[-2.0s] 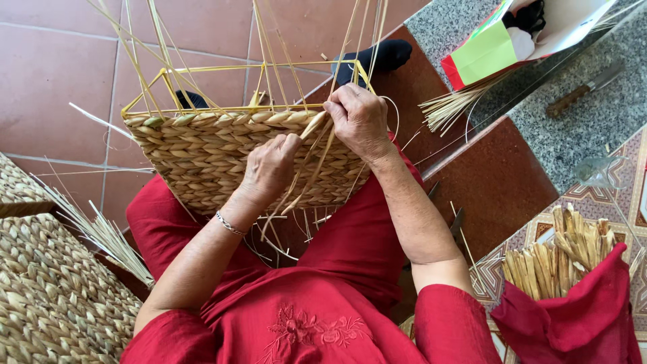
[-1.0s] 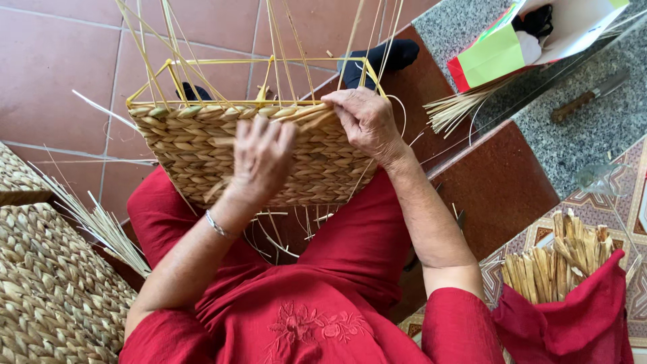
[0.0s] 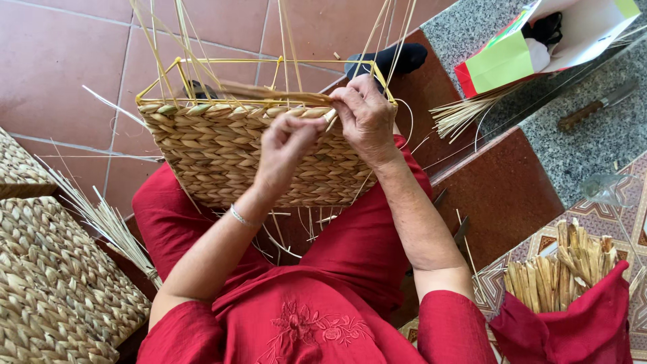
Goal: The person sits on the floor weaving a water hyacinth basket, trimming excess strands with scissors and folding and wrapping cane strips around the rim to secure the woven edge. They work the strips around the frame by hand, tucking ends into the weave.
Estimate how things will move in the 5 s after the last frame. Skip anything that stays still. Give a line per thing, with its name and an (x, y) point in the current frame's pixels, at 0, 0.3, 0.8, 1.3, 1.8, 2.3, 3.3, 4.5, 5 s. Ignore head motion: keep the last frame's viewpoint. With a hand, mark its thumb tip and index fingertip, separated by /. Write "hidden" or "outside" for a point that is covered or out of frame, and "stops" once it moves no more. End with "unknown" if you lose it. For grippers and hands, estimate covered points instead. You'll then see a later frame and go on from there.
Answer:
woven water hyacinth basket with yellow frame: (263, 142) (265, 141) (266, 142) (271, 142) (272, 144) (272, 143) (271, 143) (283, 153) (268, 155)
left hand: (310, 129)/(311, 129) (303, 132)/(304, 108) (293, 132)/(297, 125) (291, 130)/(281, 133) (325, 154)/(304, 134) (302, 121)/(297, 119) (295, 130)/(300, 110) (251, 129)/(241, 138) (219, 126)/(217, 131)
right hand: (333, 101)/(334, 96) (333, 110)/(329, 104) (331, 103)/(336, 103) (331, 100)/(338, 103) (331, 102)/(324, 93) (326, 118)/(324, 110) (315, 116)/(317, 110) (508, 222)/(507, 222) (557, 291)/(561, 290)

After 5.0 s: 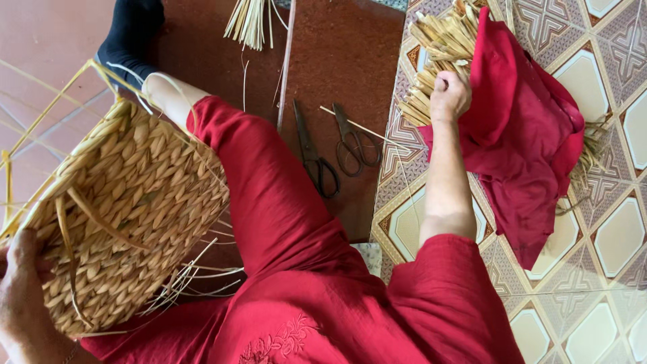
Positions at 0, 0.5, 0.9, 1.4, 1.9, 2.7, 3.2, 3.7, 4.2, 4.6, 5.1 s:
woven water hyacinth basket with yellow frame: (116, 207) (114, 206) (107, 202) (23, 227) (33, 227) (37, 224) (34, 222) (44, 217) (34, 220) (38, 216) (30, 220)
long dried water hyacinth strand: hidden (453, 67) (354, 54) (53, 249) outside outside (2, 251) (6, 263) outside outside (2, 305)
left hand: (23, 240)/(35, 243) (26, 244)/(35, 245) (29, 244)/(25, 250) (42, 252)/(41, 233) outside (41, 155)/(20, 153) (63, 181)/(10, 178) (57, 198)/(53, 203) (48, 194)/(21, 178) (7, 158)/(5, 163) (14, 205)/outside
right hand: (438, 68)/(439, 64) (433, 66)/(439, 63) (357, 55)/(359, 54) (94, 223)/(88, 221) (37, 141)/(5, 132) (57, 155)/(46, 154) (21, 137)/(12, 130) (22, 157)/outside (23, 154)/(4, 148) (14, 149)/outside (18, 159)/(12, 162)

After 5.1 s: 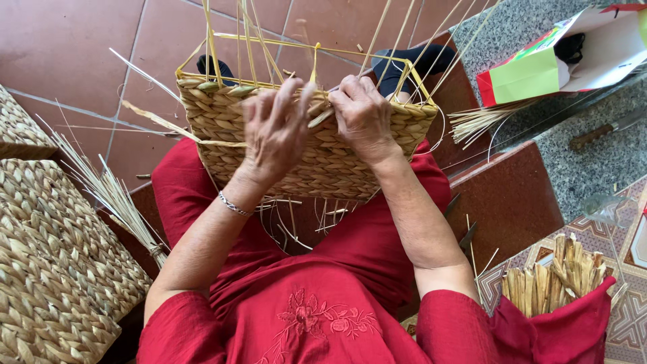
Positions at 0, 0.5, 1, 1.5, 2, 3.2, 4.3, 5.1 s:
long dried water hyacinth strand: (222, 144) (220, 148) (216, 162) (241, 156) (205, 121) (281, 172) (237, 164) (234, 166)
left hand: (304, 113)/(310, 89) (310, 119)/(305, 102) (298, 114)/(297, 114) (269, 149)/(269, 143) (155, 120)/(158, 128) (315, 137)/(317, 125) (305, 99)/(307, 98) (315, 97)/(310, 93)
right hand: (335, 98)/(334, 98) (330, 97)/(338, 95) (332, 88)/(341, 89) (332, 96)/(328, 91) (328, 115)/(324, 107) (327, 121)/(328, 114) (316, 120)/(319, 113) (321, 124)/(322, 116)

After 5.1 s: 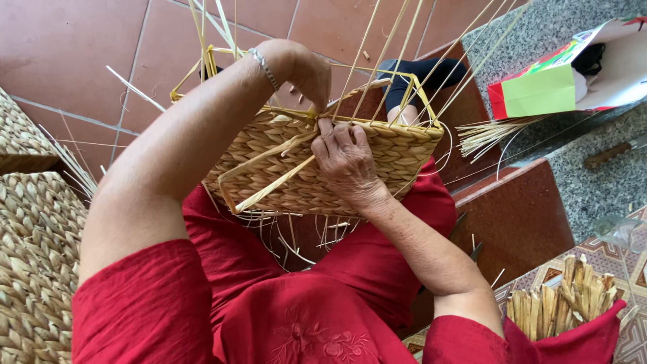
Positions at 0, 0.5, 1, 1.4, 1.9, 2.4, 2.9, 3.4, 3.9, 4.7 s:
long dried water hyacinth strand: (233, 187) (270, 187) (310, 133) (308, 129) (316, 79) (313, 103) (311, 106) (301, 26) (307, 57) (312, 51)
left hand: (318, 114)/(314, 108) (325, 93)/(314, 86) (307, 53)/(329, 34) (320, 107)/(325, 101) (314, 43)/(313, 30) (325, 108)/(330, 110) (319, 108)/(326, 109) (321, 97)/(317, 90) (309, 107)/(297, 112) (304, 118)/(310, 108)
right hand: (323, 147)/(324, 139) (333, 147)/(330, 141) (312, 158)/(327, 146) (316, 161)/(330, 149) (321, 136)/(327, 120) (318, 120)/(318, 106) (318, 123)/(317, 106) (316, 113)/(332, 103) (318, 112)/(323, 100) (324, 116)/(320, 108)

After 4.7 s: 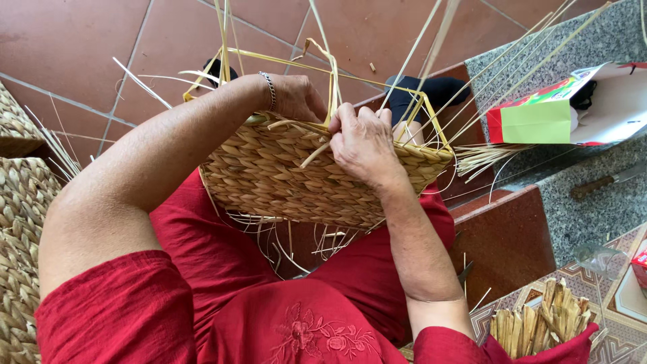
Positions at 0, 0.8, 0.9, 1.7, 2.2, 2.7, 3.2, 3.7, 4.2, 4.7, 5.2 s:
long dried water hyacinth strand: (334, 71) (340, 74) (343, 75) (330, 86) (329, 86) (324, 90) (275, 113) (285, 119) (289, 123) (295, 129) (352, 132)
left hand: (318, 133)/(323, 123) (313, 127)/(288, 114) (309, 126)/(284, 112) (273, 106)/(289, 117) (267, 109)/(266, 105) (301, 102)/(284, 99) (262, 100)/(249, 91) (274, 115)/(267, 111) (267, 122)/(270, 112) (269, 126)/(261, 116) (333, 111)/(324, 107)
right hand: (339, 134)/(337, 126) (380, 149)/(381, 137) (373, 154)/(372, 140) (343, 135)/(350, 132) (343, 134)/(350, 132) (343, 136)/(349, 133) (343, 139)/(349, 135) (345, 138)/(350, 135) (344, 138)/(351, 135) (347, 138)/(352, 134) (351, 130)/(356, 126)

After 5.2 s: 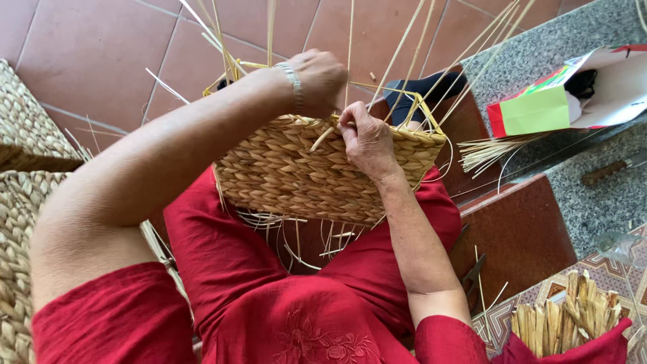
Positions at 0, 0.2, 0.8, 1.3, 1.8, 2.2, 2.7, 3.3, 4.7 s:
woven water hyacinth basket with yellow frame: (318, 154) (321, 154) (314, 151) (316, 151) (318, 161) (330, 155) stops
long dried water hyacinth strand: (339, 116) (323, 118) (227, 125) (256, 149) (256, 149) (260, 154) (262, 155) (231, 172) (225, 191)
left hand: (324, 105)/(316, 102) (333, 121)/(332, 106) (181, 132)/(143, 138) (186, 154)/(170, 108) (207, 145)/(206, 128) (208, 165)/(212, 162) (258, 161)/(255, 145) (301, 99)/(290, 85) (323, 130)/(309, 123)
right hand: (344, 122)/(348, 118) (348, 118)/(350, 119) (377, 129)/(374, 119) (430, 136)/(427, 130) (436, 114)/(430, 110) (381, 132)/(379, 118) (338, 113)/(339, 107) (342, 116)/(335, 108) (323, 115)/(331, 117)

